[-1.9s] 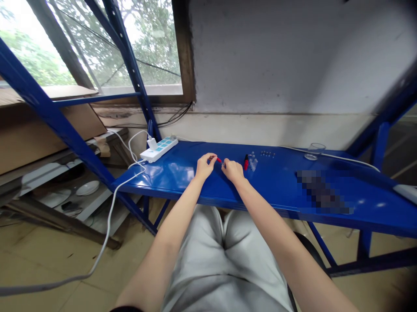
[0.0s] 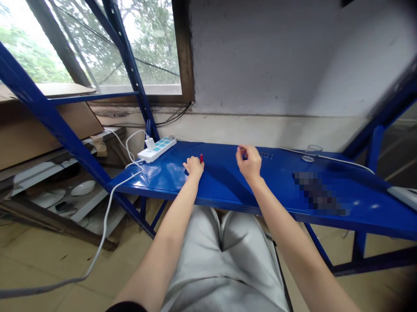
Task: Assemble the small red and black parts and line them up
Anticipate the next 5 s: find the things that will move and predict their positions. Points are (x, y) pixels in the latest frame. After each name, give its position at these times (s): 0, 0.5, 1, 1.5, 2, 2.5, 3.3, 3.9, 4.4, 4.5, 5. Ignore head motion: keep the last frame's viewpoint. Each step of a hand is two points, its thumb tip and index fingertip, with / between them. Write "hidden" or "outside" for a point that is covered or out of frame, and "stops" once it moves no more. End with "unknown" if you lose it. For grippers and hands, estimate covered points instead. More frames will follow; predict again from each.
small red sleeve part: (244, 167) (244, 167) (244, 167) (241, 167) (241, 164) (243, 165) (245, 164) (244, 168) (229, 154) (221, 153) (210, 157)
left hand: (202, 162)/(202, 164) (207, 160)/(203, 157) (243, 172)/(249, 161) (240, 167)/(241, 167) (238, 164)/(238, 164) (237, 165)/(238, 164) (243, 168)/(245, 159) (243, 168)/(244, 168) (227, 151)/(227, 152) (221, 150)/(221, 150) (210, 153)/(211, 154)
right hand: (240, 151)/(238, 147) (261, 168)/(257, 166) (254, 173)/(253, 171) (251, 172)/(253, 172) (251, 172)/(253, 174) (247, 176)/(249, 176) (244, 176)/(247, 176) (243, 175)/(247, 175) (242, 170)/(242, 171) stops

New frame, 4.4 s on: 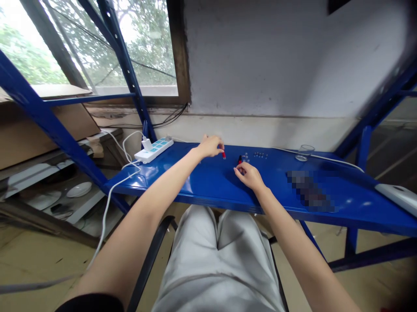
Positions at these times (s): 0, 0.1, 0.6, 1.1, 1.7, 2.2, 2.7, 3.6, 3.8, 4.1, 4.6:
small red sleeve part: (223, 154) (216, 153) (206, 158) stops
left hand: (222, 152)/(222, 152) (216, 150)/(216, 151) (206, 153)/(207, 155) (206, 155)/(205, 156) (203, 155)/(204, 155) (225, 156)/(229, 153) (237, 169)/(242, 162) (231, 164)/(232, 165) stops
right hand: (236, 169)/(237, 171) (237, 169)/(237, 171) (237, 169)/(237, 172) (237, 169)/(237, 172) (239, 167)/(239, 171) (252, 169)/(253, 167) (246, 170)/(249, 170) (245, 169)/(247, 170) (245, 169)/(247, 170) (245, 168)/(247, 170) (243, 170)/(244, 171)

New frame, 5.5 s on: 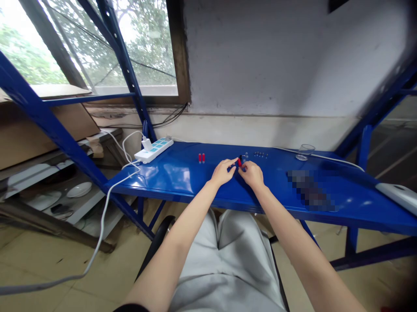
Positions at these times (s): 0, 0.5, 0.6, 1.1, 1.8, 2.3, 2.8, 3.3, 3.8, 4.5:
small red sleeve part: (239, 163) (237, 164) (236, 165) (230, 156) (208, 158) stops
small black sleeve part: (240, 159) (240, 159) (240, 159) (240, 159) (240, 159) (240, 159) (240, 159) (240, 159) (234, 160) (226, 162)
left hand: (234, 168)/(239, 159) (233, 163)/(236, 159) (234, 164)/(235, 162) (228, 153)/(229, 153) (204, 154)/(209, 156) (204, 154)/(209, 156) (206, 156)/(210, 156) (231, 163)/(238, 153) (239, 163)/(241, 160) (228, 164)/(227, 163)
right hand: (241, 168)/(241, 170) (238, 168)/(239, 169) (238, 168)/(239, 170) (237, 168)/(237, 167) (237, 169)/(236, 169) (237, 169)/(236, 169) (241, 166)/(240, 168) (250, 168)/(249, 169) (246, 167)/(248, 166) (244, 165)/(246, 165)

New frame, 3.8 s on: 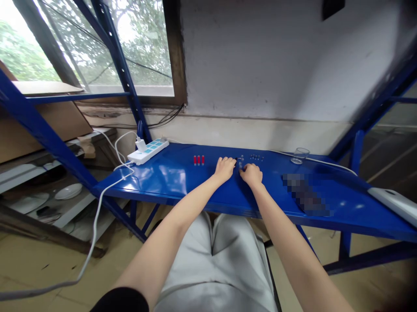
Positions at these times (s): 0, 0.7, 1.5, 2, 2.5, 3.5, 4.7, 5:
small black sleeve part: (229, 163) (221, 165) (225, 164) (230, 166) (229, 167) (212, 159) (207, 161) (207, 160)
left hand: (234, 166)/(236, 163) (223, 167)/(222, 166) (221, 165)/(222, 162) (227, 171)/(230, 160) (226, 168)/(228, 166) (213, 155)/(212, 156) (207, 157)/(209, 154) (223, 157)/(228, 150)
right hand: (241, 170)/(243, 169) (239, 168)/(241, 168) (234, 170)/(235, 173) (235, 169)/(236, 171) (234, 169)/(233, 170) (232, 169)/(231, 168) (239, 168)/(237, 167) (243, 169)/(241, 166)

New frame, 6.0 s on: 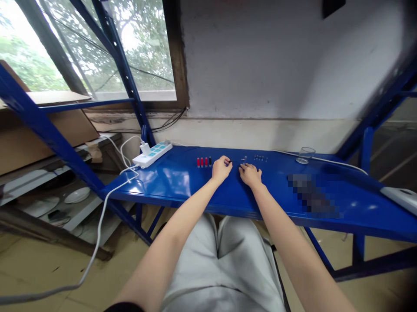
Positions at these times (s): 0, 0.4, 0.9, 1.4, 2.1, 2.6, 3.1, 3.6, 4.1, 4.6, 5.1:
small black sleeve part: (230, 161) (225, 164) (230, 165) (230, 165) (232, 167) (224, 161) (215, 162) stops
left hand: (231, 164)/(231, 162) (226, 166)/(225, 164) (226, 165)/(225, 165) (225, 166)/(225, 165) (228, 164)/(228, 163) (207, 160)/(210, 159) (203, 163)/(205, 162) (210, 161)/(213, 165) (224, 170)/(224, 175) (224, 169)/(224, 175) (201, 161)/(205, 164)
right hand: (240, 168)/(240, 166) (241, 168)/(239, 166) (244, 162)/(243, 162) (245, 161)/(244, 163) (235, 166)/(236, 167) (223, 166)/(225, 167) (215, 167)/(215, 167) (225, 170)/(224, 168) (229, 171)/(233, 179) (229, 172)/(233, 180) (221, 169)/(222, 164)

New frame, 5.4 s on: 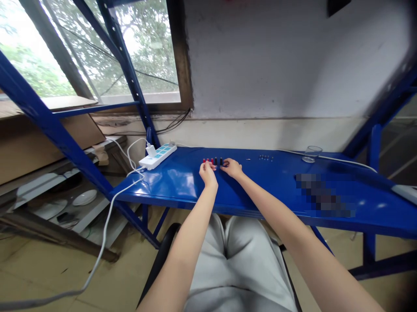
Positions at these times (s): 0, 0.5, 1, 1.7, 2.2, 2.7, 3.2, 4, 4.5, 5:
small black sleeve part: (221, 162) (221, 162) (223, 161) (232, 163) (234, 163) (234, 165) (233, 166) (231, 166) (230, 165) (226, 164)
left hand: (207, 161)/(211, 164) (207, 161)/(211, 164) (210, 160)/(214, 164) (232, 165)/(231, 162) (230, 164)/(229, 162) (230, 164)/(230, 164) (229, 162)/(229, 170) (226, 160)/(227, 172) (224, 162)/(226, 166) (219, 159)/(221, 167)
right hand: (222, 168)/(223, 163) (219, 167)/(220, 162) (223, 165)/(222, 162) (239, 164)/(233, 161) (246, 162)/(241, 156) (241, 160)/(241, 171) (240, 161)/(240, 171) (238, 162)/(238, 169) (236, 166)/(234, 165) (236, 166)/(234, 166)

